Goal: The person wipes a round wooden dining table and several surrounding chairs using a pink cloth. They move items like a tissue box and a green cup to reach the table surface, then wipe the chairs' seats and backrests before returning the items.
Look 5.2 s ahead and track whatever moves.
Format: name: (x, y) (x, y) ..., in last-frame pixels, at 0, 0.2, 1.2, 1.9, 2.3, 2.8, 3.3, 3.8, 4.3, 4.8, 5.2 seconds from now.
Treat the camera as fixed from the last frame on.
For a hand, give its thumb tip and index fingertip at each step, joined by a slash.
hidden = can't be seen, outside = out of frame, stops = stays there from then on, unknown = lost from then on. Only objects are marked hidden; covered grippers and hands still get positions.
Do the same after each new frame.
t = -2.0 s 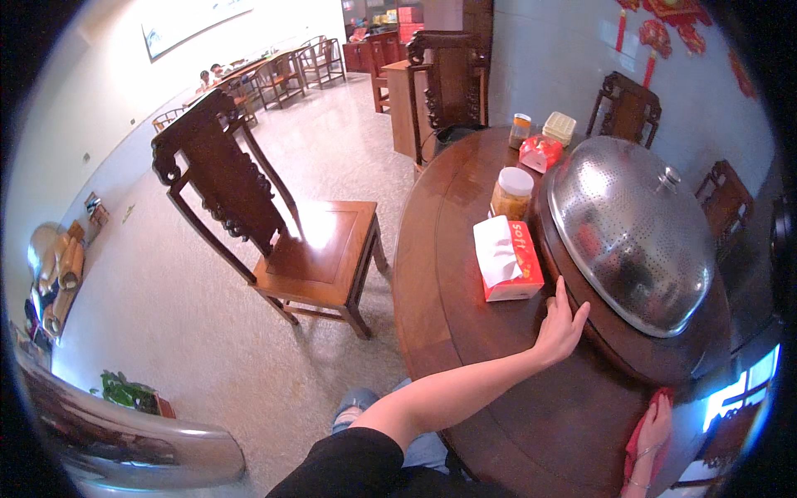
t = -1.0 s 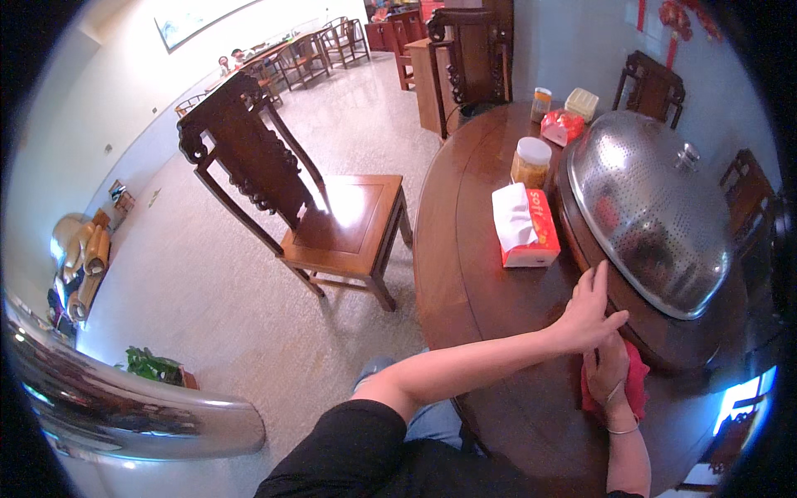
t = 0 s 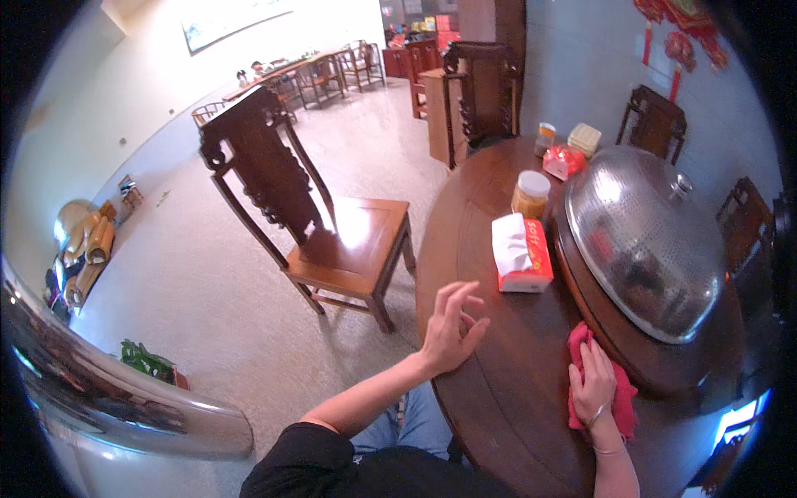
pink cloth: (601, 383) (599, 378) (598, 379) (599, 381) (595, 375) (563, 318) (541, 332) (560, 307) (571, 354) (561, 319) (575, 369)
red and white tissue pack: (522, 254) (522, 254) (520, 253) (522, 252) (505, 233) (476, 220) (467, 218) stops
left hand: (482, 317)/(473, 281) (477, 306)/(457, 264) (518, 288)/(503, 201) (525, 281)/(516, 213) (515, 256)/(488, 202) (493, 235)/(458, 198) (487, 230)/(447, 197) (484, 228)/(443, 196) (487, 230)/(444, 197) stops
right hand: (574, 367)/(586, 344) (573, 367)/(584, 343) (575, 366)/(585, 343) (577, 366)/(588, 344) (569, 368)/(579, 342) (531, 301)/(544, 279) (512, 342)/(513, 317) (532, 287)/(544, 268) (541, 348)/(568, 319) (530, 295)/(550, 274) (556, 359)/(564, 327)

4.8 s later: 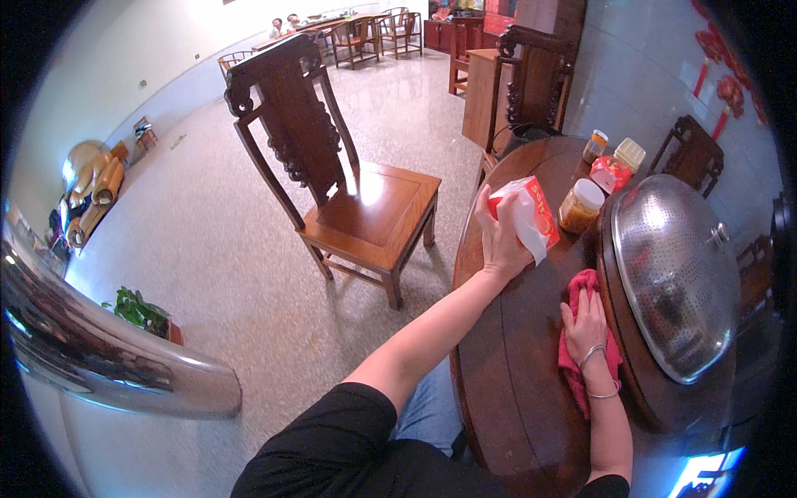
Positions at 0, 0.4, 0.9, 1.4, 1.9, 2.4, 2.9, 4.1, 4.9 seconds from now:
pink cloth: (588, 339) (594, 392) (589, 354) (571, 343) (586, 330) (558, 284) (508, 320) (578, 328) (546, 276)
red and white tissue pack: (526, 218) (523, 218) (519, 218) (517, 217) (516, 218) (494, 212) (484, 209) (513, 236) (503, 225)
left hand: (542, 234)/(509, 190) (541, 235)/(508, 191) (535, 231)/(501, 189) (530, 226)/(498, 189) (522, 218)/(497, 187) (487, 213)/(444, 191) (472, 206)/(434, 178) (510, 228)/(476, 198) (498, 228)/(455, 205)
right hand: (564, 308)/(585, 290) (577, 379)/(592, 349) (566, 319)/(582, 295) (536, 342)/(544, 311) (562, 290)/(572, 271) (511, 257)/(518, 235) (444, 315)/(441, 288) (549, 283)/(569, 266) (512, 248)/(519, 224)

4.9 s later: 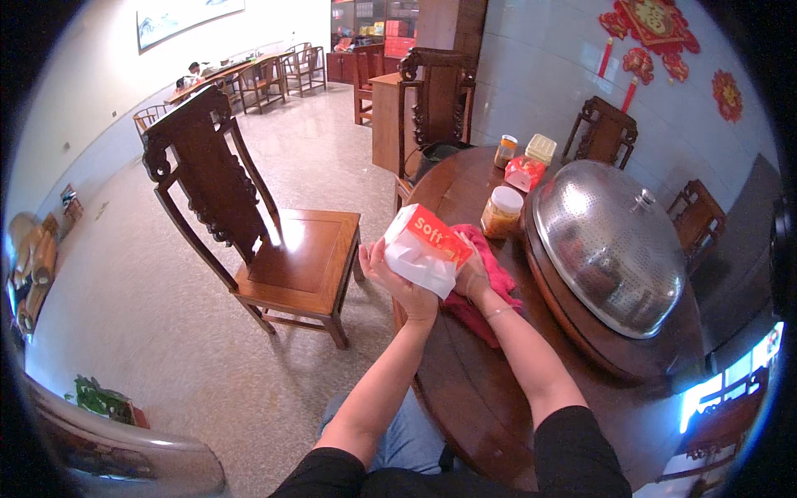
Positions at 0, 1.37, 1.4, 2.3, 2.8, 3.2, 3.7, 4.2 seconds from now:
pink cloth: (479, 284) (570, 382) (568, 378) (612, 414) (637, 441) (660, 433) (678, 426) (678, 426)
red and white tissue pack: (427, 250) (454, 259) (453, 259) (438, 256) (425, 249) (411, 246) (411, 249) (402, 249)
green cup with black lid: (689, 377) (689, 377) (689, 377) (689, 377) (689, 377) (689, 377) (689, 377) (702, 340)
left hand: (423, 254)/(377, 242) (452, 251)/(412, 224) (451, 251)/(410, 225) (430, 245)/(416, 234) (416, 242)/(388, 221) (405, 237)/(375, 219) (400, 238)/(374, 218) (390, 241)/(365, 218)
right hand: (441, 266)/(442, 242) (527, 370)/(542, 339) (524, 364)/(538, 333) (577, 390)/(586, 371) (603, 422)/(611, 404) (649, 409)/(651, 400) (679, 384)/(699, 384) (694, 338)/(703, 336)

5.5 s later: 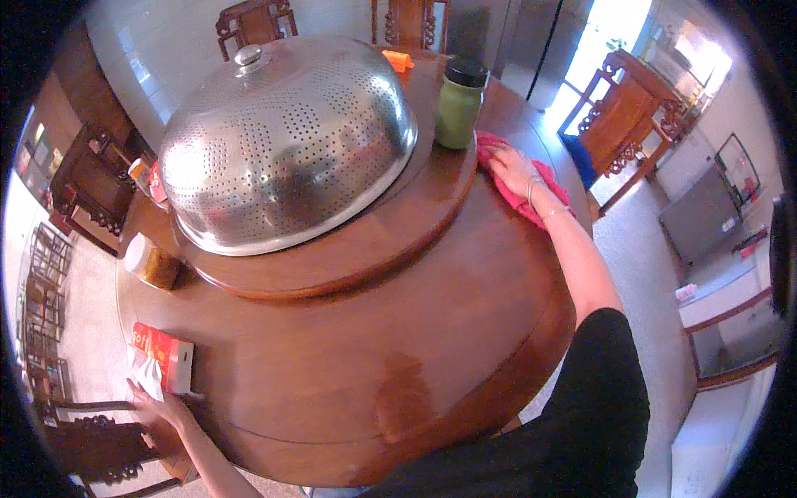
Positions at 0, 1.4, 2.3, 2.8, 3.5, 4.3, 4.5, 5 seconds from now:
pink cloth: (523, 178) (517, 152) (533, 255) (435, 329) outside (252, 425) (258, 463) (225, 350)
left hand: (143, 377)/(130, 378) (160, 356)/(134, 375) (167, 353)/(140, 380) (238, 443)/(188, 451) (282, 467)/(235, 469) (268, 455)/(227, 449) (228, 431)/(178, 428) (183, 364)/(146, 359)
right hand: (491, 161)/(490, 149) (504, 130)/(497, 124) (512, 223)/(511, 201) (410, 288)/(408, 259) (319, 452)/(285, 433) (258, 379)/(241, 348) (279, 408)/(251, 385) (216, 323)/(209, 296)

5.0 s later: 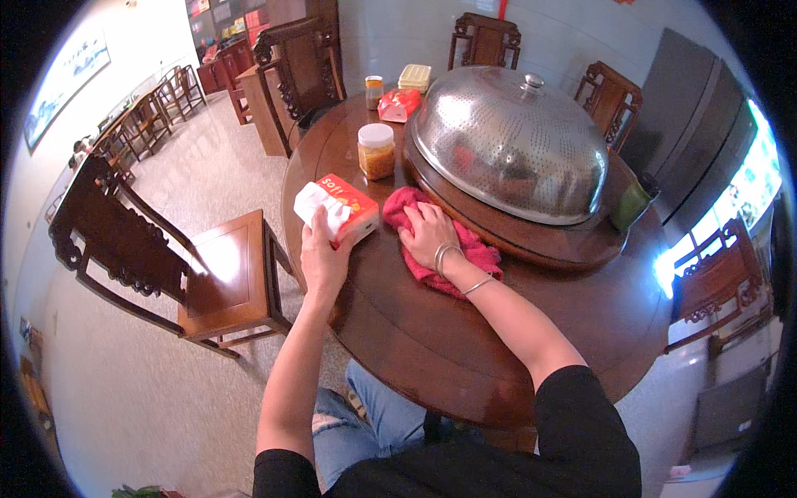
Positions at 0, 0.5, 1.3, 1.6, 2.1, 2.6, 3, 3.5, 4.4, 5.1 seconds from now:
pink cloth: (441, 243) (437, 243) (438, 243) (390, 269) (335, 183) (319, 199) (398, 333) (527, 335) (350, 288) (366, 351)
red and white tissue pack: (337, 210) (316, 152) (364, 125) stops
left hand: (350, 235)/(318, 206) (313, 164)/(307, 161) (323, 225)/(318, 198) (328, 270)/(300, 247) (333, 274)/(300, 251) (325, 270)/(289, 251) (359, 344)/(323, 316) (387, 336)/(371, 305) (338, 359)/(310, 339) (366, 339)/(343, 328)
right hand: (402, 229)/(409, 207) (397, 233)/(404, 212) (399, 231)/(405, 207) (348, 274)/(341, 243) (298, 165)/(322, 148) (272, 201)/(281, 190) (343, 371)/(329, 356) (506, 340)/(496, 318) (306, 300)/(297, 277) (453, 376)/(445, 337)

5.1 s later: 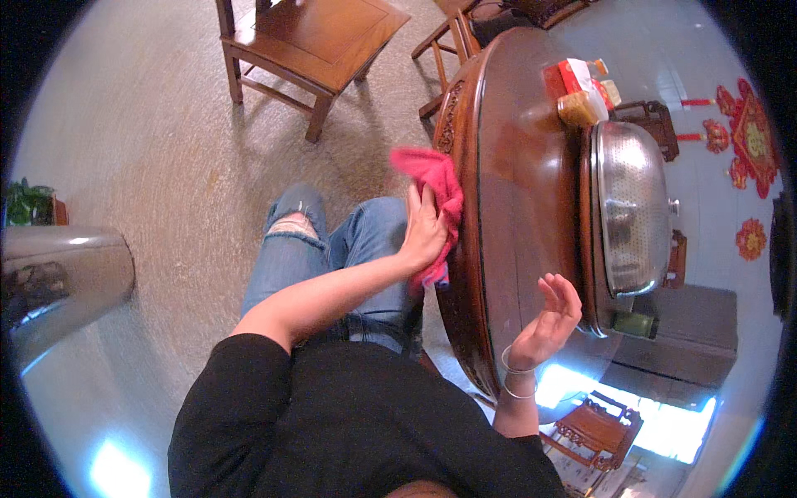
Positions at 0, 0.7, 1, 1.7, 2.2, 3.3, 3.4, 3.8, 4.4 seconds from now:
pink cloth: (432, 212) (438, 118) (432, 257) (430, 172) (430, 124) (384, 301) (391, 328) (408, 349) (556, 398)
left hand: (449, 204)/(431, 173) (451, 117)/(447, 96) (453, 287)/(448, 249) (436, 166)/(436, 147) (444, 107)/(442, 96) (411, 332)/(433, 313) (403, 344)/(425, 333) (391, 337)/(410, 325) (493, 391)/(539, 379)
right hand: (549, 313)/(562, 280) (507, 278)/(520, 250) (501, 282)/(517, 255) (501, 280)/(517, 253) (501, 278)/(519, 251) (475, 268)/(514, 250) (473, 271)/(514, 254) (489, 320)/(524, 302) (540, 391)/(575, 390)

